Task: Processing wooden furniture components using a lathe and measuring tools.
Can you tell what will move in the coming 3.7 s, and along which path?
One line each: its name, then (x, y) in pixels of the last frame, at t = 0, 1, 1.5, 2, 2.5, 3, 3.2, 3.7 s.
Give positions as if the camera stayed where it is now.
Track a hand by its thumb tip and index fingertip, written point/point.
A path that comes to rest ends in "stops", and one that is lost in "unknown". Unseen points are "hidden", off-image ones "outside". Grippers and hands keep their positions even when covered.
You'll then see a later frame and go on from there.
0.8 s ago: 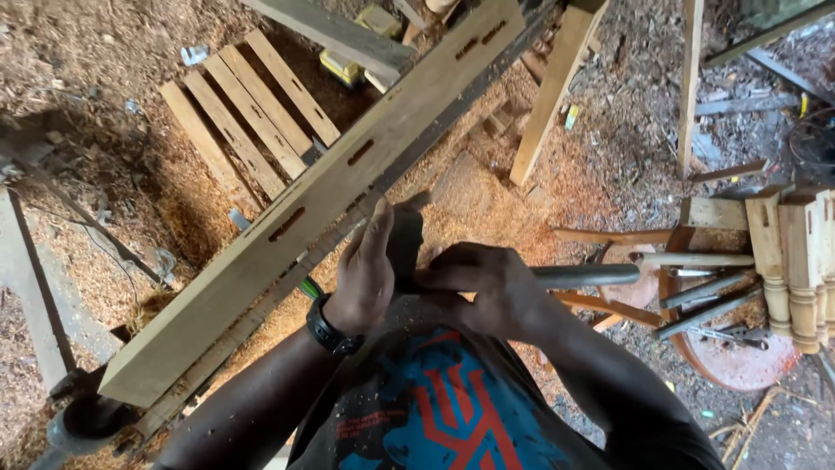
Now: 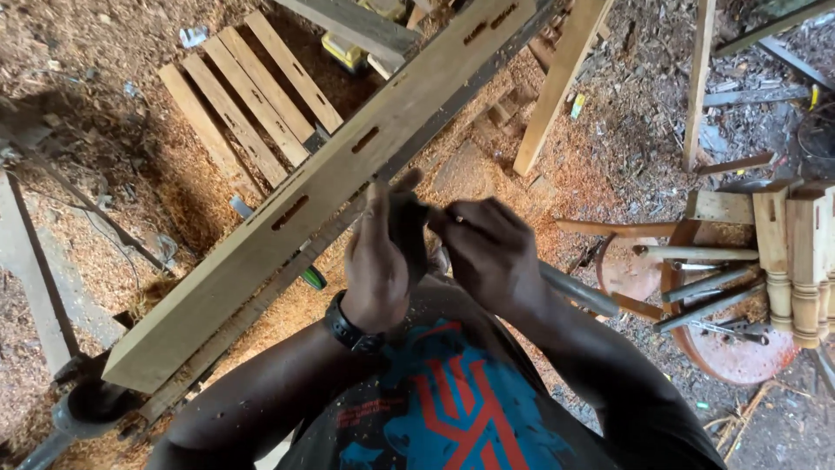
dark sharpening stone: (408, 238) (410, 234) (413, 236) (424, 253) (423, 252) (425, 249) (423, 259) (432, 250)
turning chisel with long gray handle: (541, 272) (551, 242) (568, 233) (566, 232) (559, 240) (559, 249) (555, 240) (498, 255)
left hand: (373, 182)/(402, 167) (391, 219)/(406, 174) (391, 209)/(418, 187) (399, 238)/(436, 229) (389, 225)/(448, 246) (397, 229)/(450, 247) (404, 225)/(466, 249) (498, 261)/(465, 229)
right hand: (436, 240)/(442, 251) (445, 252)/(443, 256) (473, 214)/(460, 206) (454, 238)/(440, 221) (454, 237)/(439, 222) (459, 238)/(451, 225) (445, 250)/(436, 237) (500, 244)/(502, 232)

